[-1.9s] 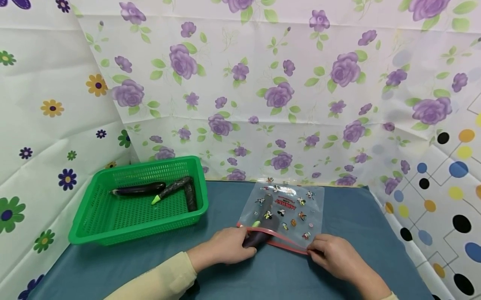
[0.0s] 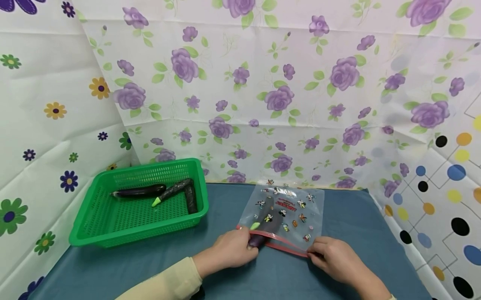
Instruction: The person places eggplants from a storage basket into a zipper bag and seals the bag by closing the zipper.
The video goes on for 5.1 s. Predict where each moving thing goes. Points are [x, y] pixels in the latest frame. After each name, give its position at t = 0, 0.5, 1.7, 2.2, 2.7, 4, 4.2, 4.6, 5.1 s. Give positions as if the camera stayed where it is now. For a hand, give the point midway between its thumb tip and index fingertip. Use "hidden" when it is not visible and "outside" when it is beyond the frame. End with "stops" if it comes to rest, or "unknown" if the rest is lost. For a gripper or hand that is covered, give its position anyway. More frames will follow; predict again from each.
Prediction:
purple eggplant: [265, 232] [267, 230] [268, 226] [269, 224] [270, 220] [270, 218] stops

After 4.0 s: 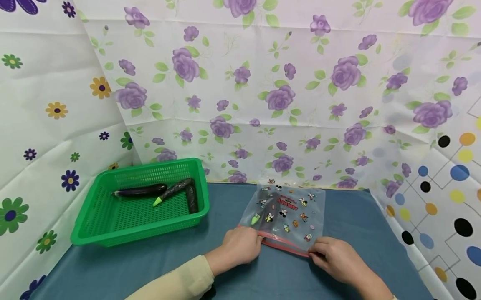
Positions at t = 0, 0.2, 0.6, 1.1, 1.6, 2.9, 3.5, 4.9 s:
left hand: [254, 242] [254, 242] [253, 241] [253, 240] [252, 239] [251, 234] [251, 234] [243, 202]

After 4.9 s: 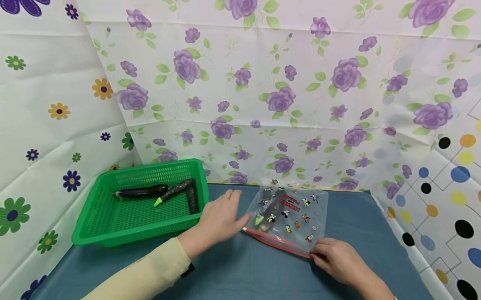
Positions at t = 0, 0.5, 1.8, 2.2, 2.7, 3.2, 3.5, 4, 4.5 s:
left hand: [243, 203] [235, 193] [206, 180] [201, 178] [196, 178] [192, 182] [191, 186] [193, 185] [193, 189]

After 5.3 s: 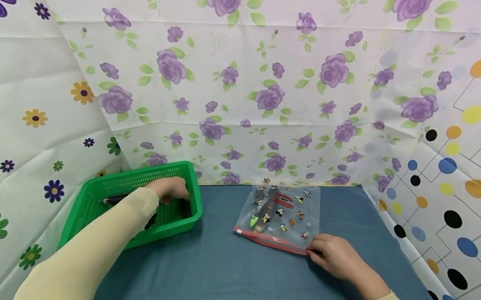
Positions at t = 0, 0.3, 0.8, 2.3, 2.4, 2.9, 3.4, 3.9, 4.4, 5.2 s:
dark cucumber with green tip: [185, 204] [185, 205] [183, 208] [169, 212] [169, 212] [168, 209] [166, 202] [169, 193] [179, 189] [191, 188]
left hand: [185, 196] [185, 199] [186, 203] [176, 211] [174, 212] [173, 207] [173, 198] [178, 189] [186, 184] [197, 181]

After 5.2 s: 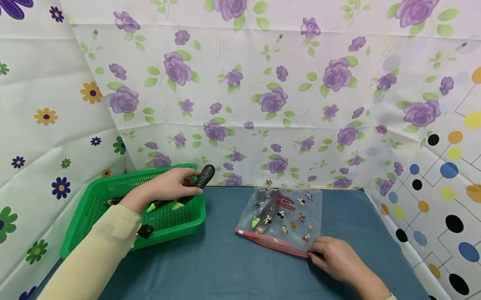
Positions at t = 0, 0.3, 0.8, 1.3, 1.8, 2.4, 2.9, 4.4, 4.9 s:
dark cucumber with green tip: [196, 186] [201, 187] [207, 189] [213, 192] [220, 196] [227, 201] [232, 208] [244, 232] [247, 240]
left hand: [200, 181] [205, 182] [211, 184] [217, 187] [223, 191] [230, 197] [236, 204] [247, 228] [250, 239]

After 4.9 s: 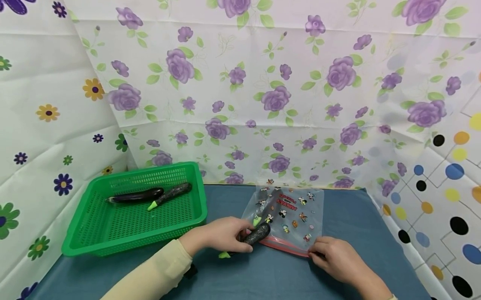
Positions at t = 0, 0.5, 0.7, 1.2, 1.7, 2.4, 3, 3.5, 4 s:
dark cucumber with green tip: [248, 239] [250, 245] [249, 247] [250, 251] [250, 254] [252, 251] [254, 249] [255, 248] [258, 246]
left hand: [251, 238] [253, 243] [253, 244] [255, 249] [253, 252] [255, 249] [257, 245] [256, 248] [250, 251]

